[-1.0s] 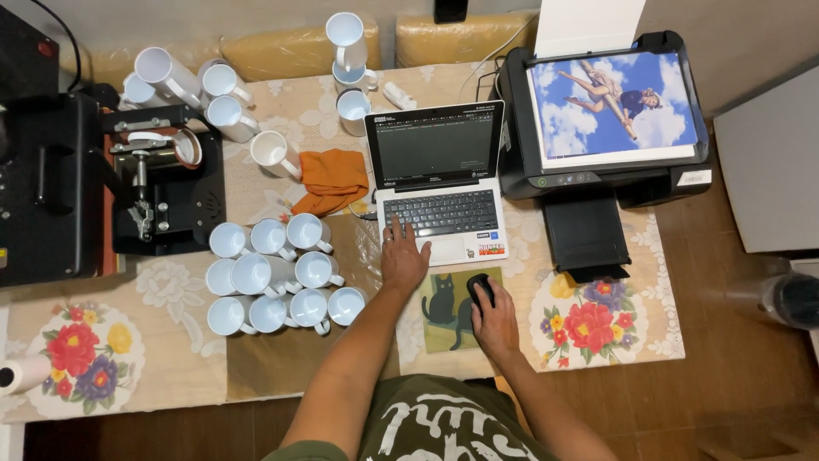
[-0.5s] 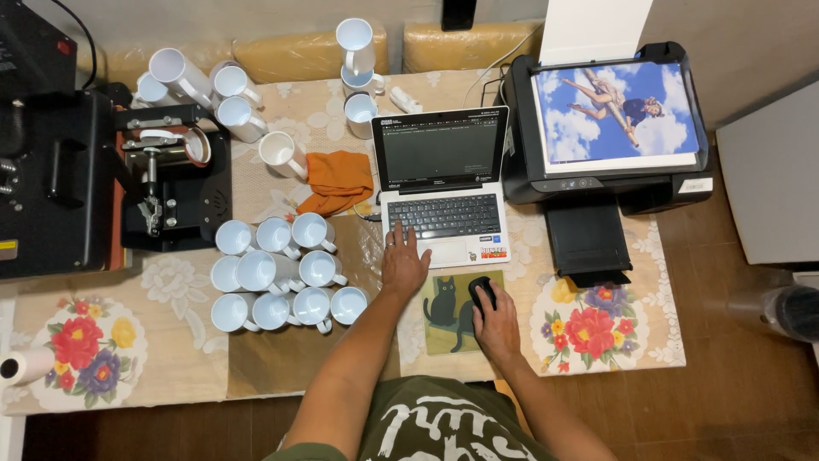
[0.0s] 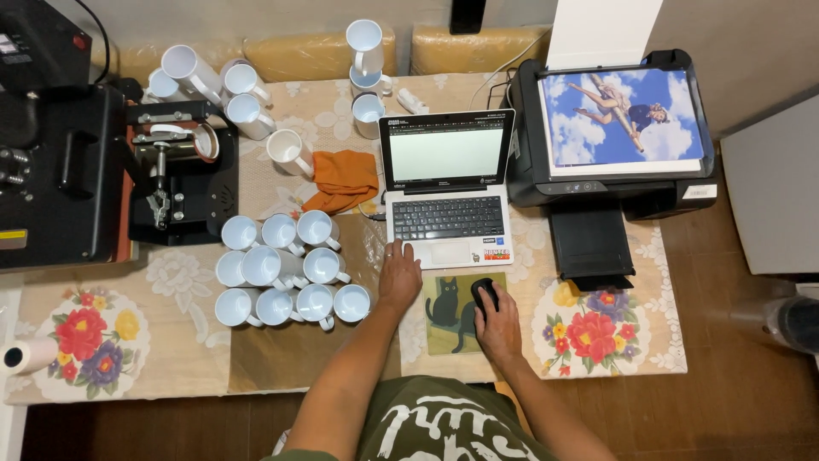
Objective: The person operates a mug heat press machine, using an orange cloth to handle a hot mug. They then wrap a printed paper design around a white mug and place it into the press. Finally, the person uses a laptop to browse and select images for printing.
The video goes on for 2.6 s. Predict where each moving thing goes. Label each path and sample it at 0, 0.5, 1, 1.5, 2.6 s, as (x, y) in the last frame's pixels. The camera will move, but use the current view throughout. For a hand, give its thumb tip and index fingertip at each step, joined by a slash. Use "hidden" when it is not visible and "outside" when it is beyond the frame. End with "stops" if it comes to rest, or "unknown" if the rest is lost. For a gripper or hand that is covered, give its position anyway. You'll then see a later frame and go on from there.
left hand: (417, 260)/(408, 245) (414, 267)/(408, 254) (408, 269)/(408, 254) (406, 271)/(409, 255) (403, 274)/(408, 255)

